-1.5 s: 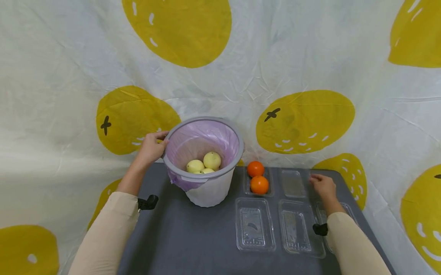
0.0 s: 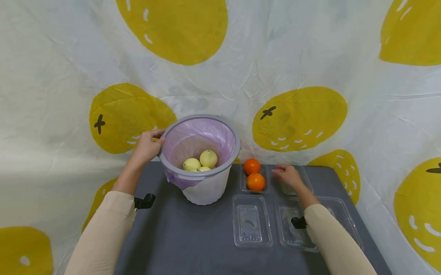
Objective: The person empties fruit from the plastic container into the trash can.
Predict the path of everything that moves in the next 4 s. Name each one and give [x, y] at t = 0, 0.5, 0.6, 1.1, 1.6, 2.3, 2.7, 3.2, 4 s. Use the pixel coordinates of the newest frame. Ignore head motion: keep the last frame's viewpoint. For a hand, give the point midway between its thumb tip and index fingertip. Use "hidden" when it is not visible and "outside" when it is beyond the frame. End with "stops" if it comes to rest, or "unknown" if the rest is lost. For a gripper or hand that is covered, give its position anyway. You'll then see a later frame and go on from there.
clear plastic container: [254, 179] [254, 179] [254, 179] [254, 180] [255, 179] [261, 169] [268, 161] [270, 147] [251, 128]
orange: [252, 167] [252, 167] [252, 167] [250, 169] [252, 166] [257, 158] [263, 149] [264, 135] [244, 114]
orange: [256, 182] [256, 182] [256, 182] [256, 184] [257, 181] [262, 175] [268, 168] [272, 155] [252, 134]
right hand: [279, 170] [272, 176] [272, 177] [270, 179] [272, 176] [280, 167] [287, 158] [291, 144] [272, 122]

